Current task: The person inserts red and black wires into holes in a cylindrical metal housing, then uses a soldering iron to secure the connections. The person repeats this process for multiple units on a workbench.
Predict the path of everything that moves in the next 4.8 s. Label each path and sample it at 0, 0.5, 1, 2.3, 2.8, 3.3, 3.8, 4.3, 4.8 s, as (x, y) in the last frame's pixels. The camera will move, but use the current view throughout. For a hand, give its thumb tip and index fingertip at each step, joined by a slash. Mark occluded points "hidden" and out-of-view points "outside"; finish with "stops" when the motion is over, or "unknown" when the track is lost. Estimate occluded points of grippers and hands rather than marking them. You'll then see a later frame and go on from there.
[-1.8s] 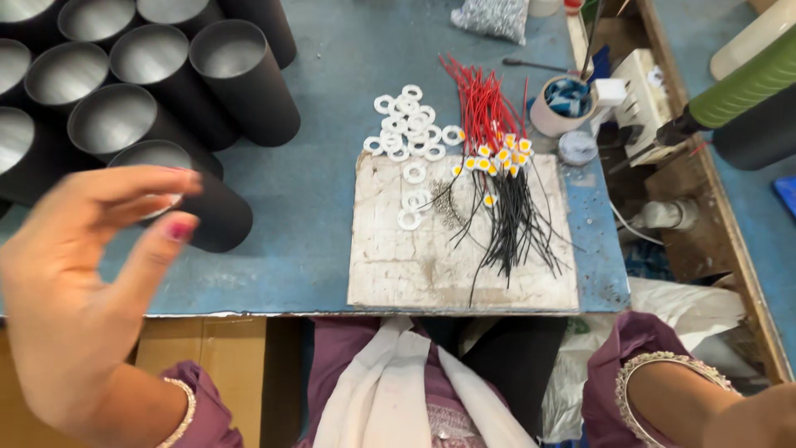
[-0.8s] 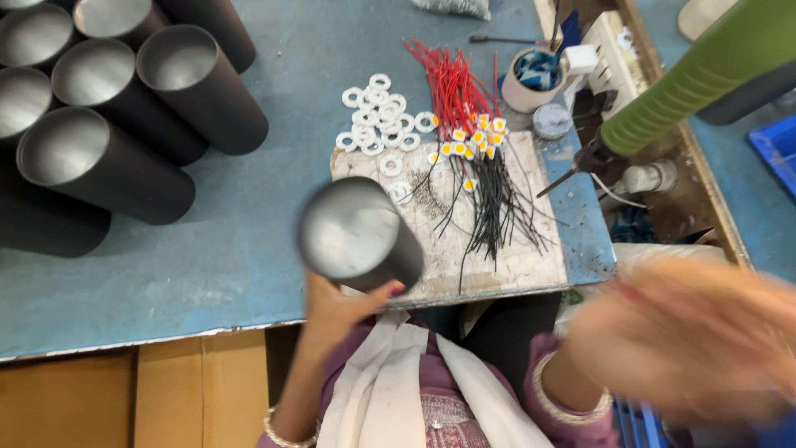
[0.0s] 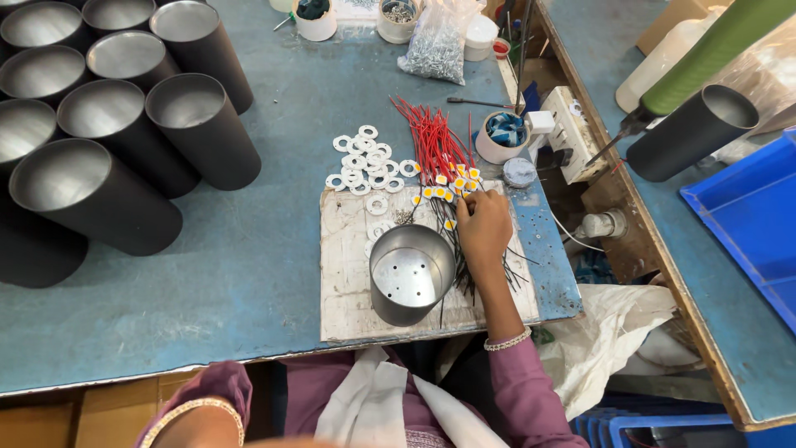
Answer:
LED chip with red and black wires: (471, 187) (465, 213) (499, 268) (410, 267) (426, 317) (430, 314) (435, 329) (438, 332) (417, 331)
right hand: (460, 202)/(468, 204) (472, 236)/(477, 236) (516, 311)/(513, 288) (455, 261)/(446, 246) (441, 281)/(438, 268) (439, 280)/(438, 266) (436, 300)/(432, 290) (430, 289)/(430, 283) (435, 296)/(432, 293)

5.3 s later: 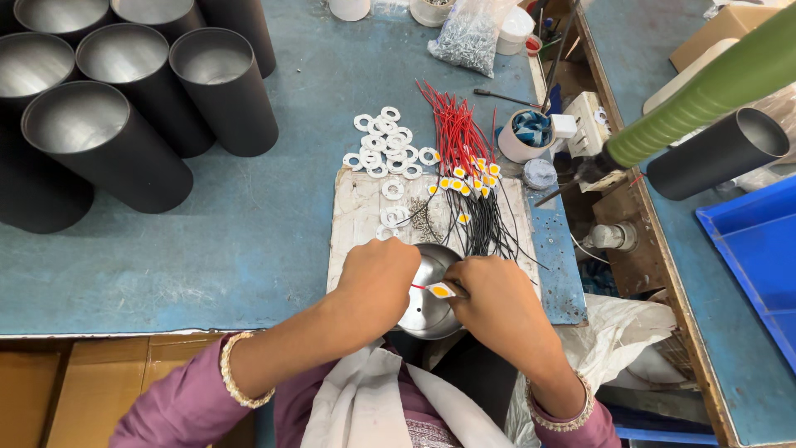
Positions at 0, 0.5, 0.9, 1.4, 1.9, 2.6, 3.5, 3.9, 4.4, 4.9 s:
LED chip with red and black wires: (440, 291) (422, 266) (431, 258) (429, 255) (435, 257) (423, 251) (423, 250) (424, 247) stops
left hand: (389, 288)/(396, 282) (396, 274)/(391, 272) (411, 273)/(408, 268) (418, 262)/(428, 244) (421, 265)/(422, 258) (401, 261)/(411, 254) (403, 261)/(411, 255) (406, 259)/(414, 253) stops
right hand: (459, 296)/(446, 284) (440, 283)/(450, 281) (459, 273)/(461, 264) (457, 276)/(458, 272) (456, 273)/(462, 266) (599, 200)/(592, 186) (556, 193)/(552, 181) (564, 180)/(565, 172) (565, 170)/(559, 171) (550, 173)/(544, 175)

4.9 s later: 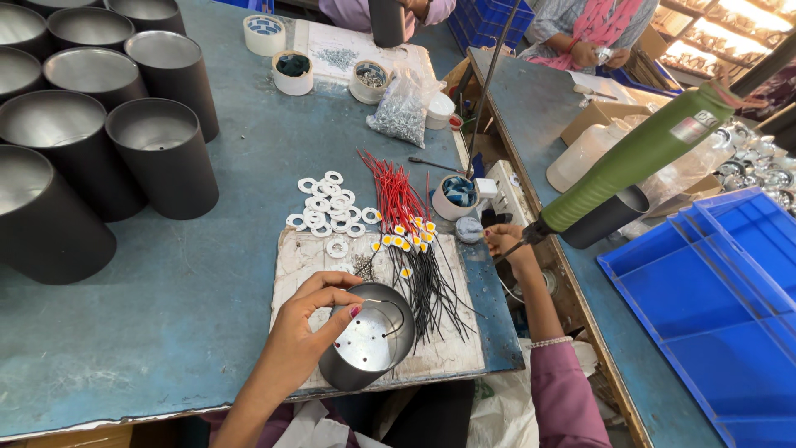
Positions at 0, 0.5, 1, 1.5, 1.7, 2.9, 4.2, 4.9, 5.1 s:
small paste applicator stick: (483, 234) (483, 238) (484, 241) (485, 245) (485, 243) (409, 305) (399, 309) (428, 304) (560, 281)
left hand: (354, 313)/(362, 309) (354, 314)/(362, 308) (354, 315)/(362, 309) (356, 317)/(362, 310) (357, 317)/(362, 308) (363, 303)/(367, 317) stops
right hand: (481, 228)/(476, 230) (499, 230)/(499, 227) (485, 233)/(484, 236) (491, 238)/(484, 238) (494, 239)/(487, 236) (423, 323)/(426, 308) (414, 337)/(406, 317) (457, 320)/(452, 305) (582, 298)/(580, 290)

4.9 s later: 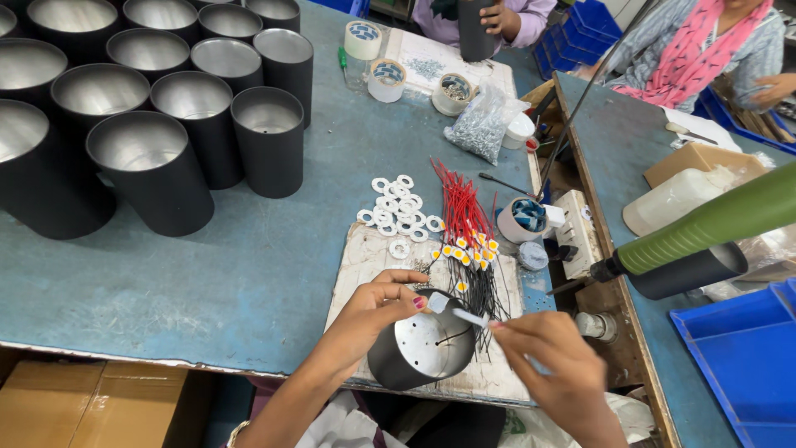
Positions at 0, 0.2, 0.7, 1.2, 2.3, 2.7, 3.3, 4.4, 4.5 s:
LED chip with red and black wires: (438, 302) (436, 306) (422, 312) (426, 313) (441, 319) (421, 319) (428, 323) (434, 333) (436, 333)
small paste applicator stick: (479, 321) (626, 327) hidden hidden hidden hidden hidden hidden hidden
left hand: (419, 307)/(423, 317) (417, 310)/(422, 317) (401, 319)/(406, 317) (404, 319)/(411, 317) (416, 326)/(424, 319) (380, 327)/(385, 316) (395, 313)/(396, 312) (396, 334)/(401, 323) (396, 334)/(401, 325)
right hand: (506, 344)/(505, 327) (649, 351)/(648, 341) (588, 281)/(589, 276) (594, 272)/(602, 264) (464, 329)/(461, 320) (445, 336)/(443, 328) (440, 335)/(446, 326) (485, 386)/(489, 363) (502, 432)/(506, 418)

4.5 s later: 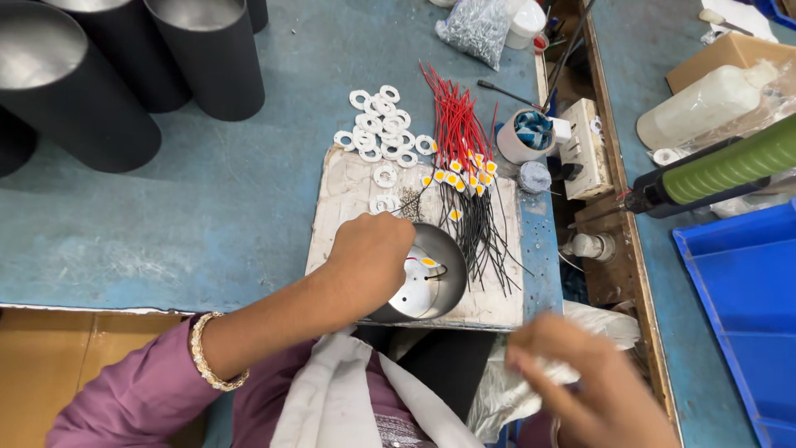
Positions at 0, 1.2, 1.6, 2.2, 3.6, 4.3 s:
right hand: (494, 356)/(498, 342) (539, 383)/(533, 372) (322, 350)/(308, 332) (402, 379)/(415, 357) (436, 274)/(439, 264) (452, 271)/(450, 254)

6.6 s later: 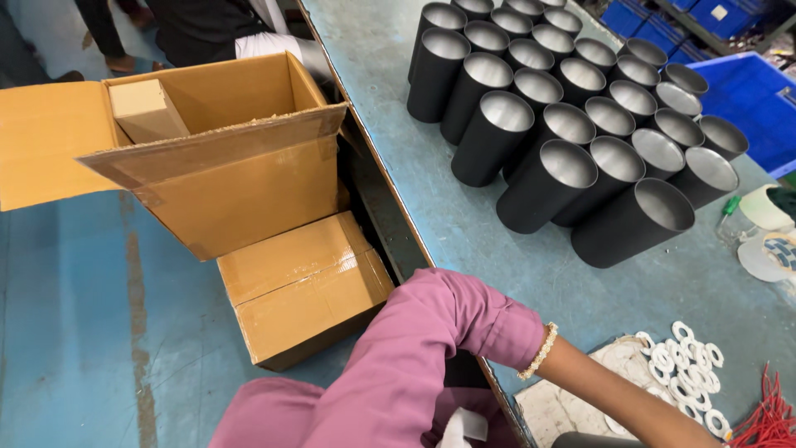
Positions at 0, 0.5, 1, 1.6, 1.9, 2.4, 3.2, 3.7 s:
black cylindrical metal housing: (591, 442) (591, 442) (591, 442) outside outside outside outside outside
left hand: outside (649, 447)/(660, 442) outside outside outside outside outside outside

